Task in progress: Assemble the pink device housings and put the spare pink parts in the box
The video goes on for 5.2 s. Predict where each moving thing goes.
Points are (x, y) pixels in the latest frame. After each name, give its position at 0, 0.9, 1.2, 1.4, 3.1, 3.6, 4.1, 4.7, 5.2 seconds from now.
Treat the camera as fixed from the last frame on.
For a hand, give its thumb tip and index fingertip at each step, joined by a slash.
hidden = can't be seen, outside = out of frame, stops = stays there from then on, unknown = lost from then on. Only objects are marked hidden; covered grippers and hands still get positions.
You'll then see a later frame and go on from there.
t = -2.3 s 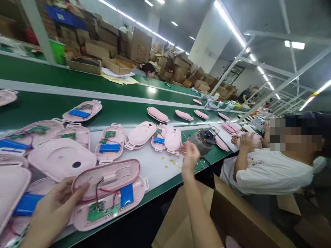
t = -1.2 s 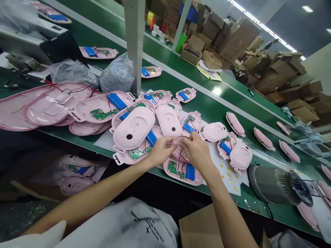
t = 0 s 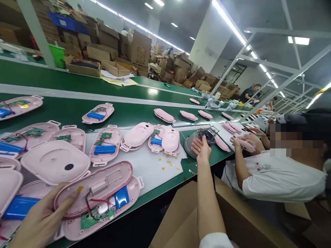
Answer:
pink housing lid with wires: (96, 186) (108, 182) (106, 183) (109, 182) (157, 121) stops
pink housing lid with wires: hidden hidden hidden hidden hidden hidden (223, 223) (98, 173) (95, 182)
pink housing base with battery and circuit board: hidden hidden hidden hidden hidden (113, 192) (115, 190) (104, 206) (104, 206)
small yellow tape strip: (80, 189) (79, 196) (79, 198) (79, 200) hidden hidden hidden hidden hidden
right hand: (205, 137)/(199, 141) (85, 208)/(88, 213) (82, 209)/(87, 210) (86, 203)/(103, 202) unknown

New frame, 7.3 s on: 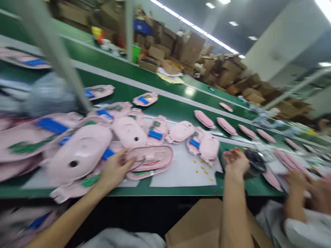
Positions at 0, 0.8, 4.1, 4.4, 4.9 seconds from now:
pink housing lid with wires: (149, 158) (152, 155) (144, 153) (153, 149) (154, 146)
left hand: (135, 158)/(133, 153) (135, 162)/(140, 150) (140, 156)/(144, 149) (142, 152)/(143, 147) (138, 154)/(140, 150)
right hand: (233, 148)/(232, 148) (141, 157)/(142, 159) (240, 155)/(239, 157) (152, 166)/(146, 167) (139, 163)/(139, 166)

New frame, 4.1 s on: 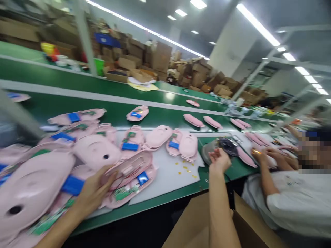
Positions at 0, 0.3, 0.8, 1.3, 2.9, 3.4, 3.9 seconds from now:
pink housing lid with wires: (128, 169) (133, 165) (132, 163) (136, 168) (190, 120) stops
pink housing base with battery and circuit board: hidden hidden hidden hidden hidden (141, 170) (136, 183)
left hand: (118, 175)/(123, 166) (118, 171)/(121, 164) (114, 173)/(118, 169) (113, 192)/(118, 172) unknown
right hand: (220, 149)/(219, 151) (129, 183)/(124, 186) (117, 184)/(117, 186) (132, 173)/(142, 169) unknown

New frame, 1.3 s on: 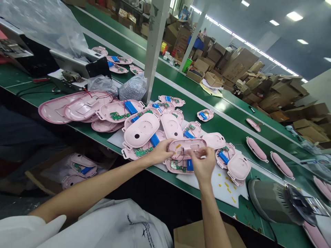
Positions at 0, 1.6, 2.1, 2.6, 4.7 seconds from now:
pink housing lid with wires: (187, 148) (253, 137) stops
pink housing base with battery and circuit board: hidden hidden (180, 152) (175, 159) (186, 167)

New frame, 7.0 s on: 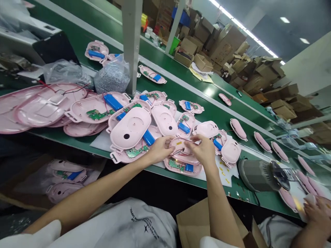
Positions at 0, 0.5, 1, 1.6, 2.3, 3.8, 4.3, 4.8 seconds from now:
pink housing lid with wires: (183, 148) (184, 147) (186, 146) (182, 143) (179, 159) (231, 120) stops
pink housing base with battery and circuit board: (183, 165) (183, 165) (183, 165) (183, 165) (177, 168) (234, 129) stops
pink housing base with battery and circuit board: hidden hidden hidden hidden hidden (208, 165) (208, 165) (188, 162)
right hand: (182, 141)/(187, 140) (304, 183)/(288, 184) (264, 172)/(260, 172) (175, 152)/(172, 155) (184, 172)/(193, 145) outside unknown

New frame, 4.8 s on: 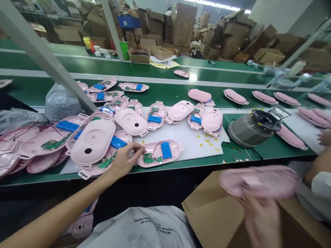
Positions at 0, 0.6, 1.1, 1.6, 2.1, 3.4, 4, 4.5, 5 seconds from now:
pink housing lid with wires: hidden (153, 139) (148, 137) (149, 137) (149, 137) (150, 138) (146, 137) stops
left hand: (144, 149)/(143, 150) (137, 143)/(136, 136) (140, 141)/(142, 135) unknown

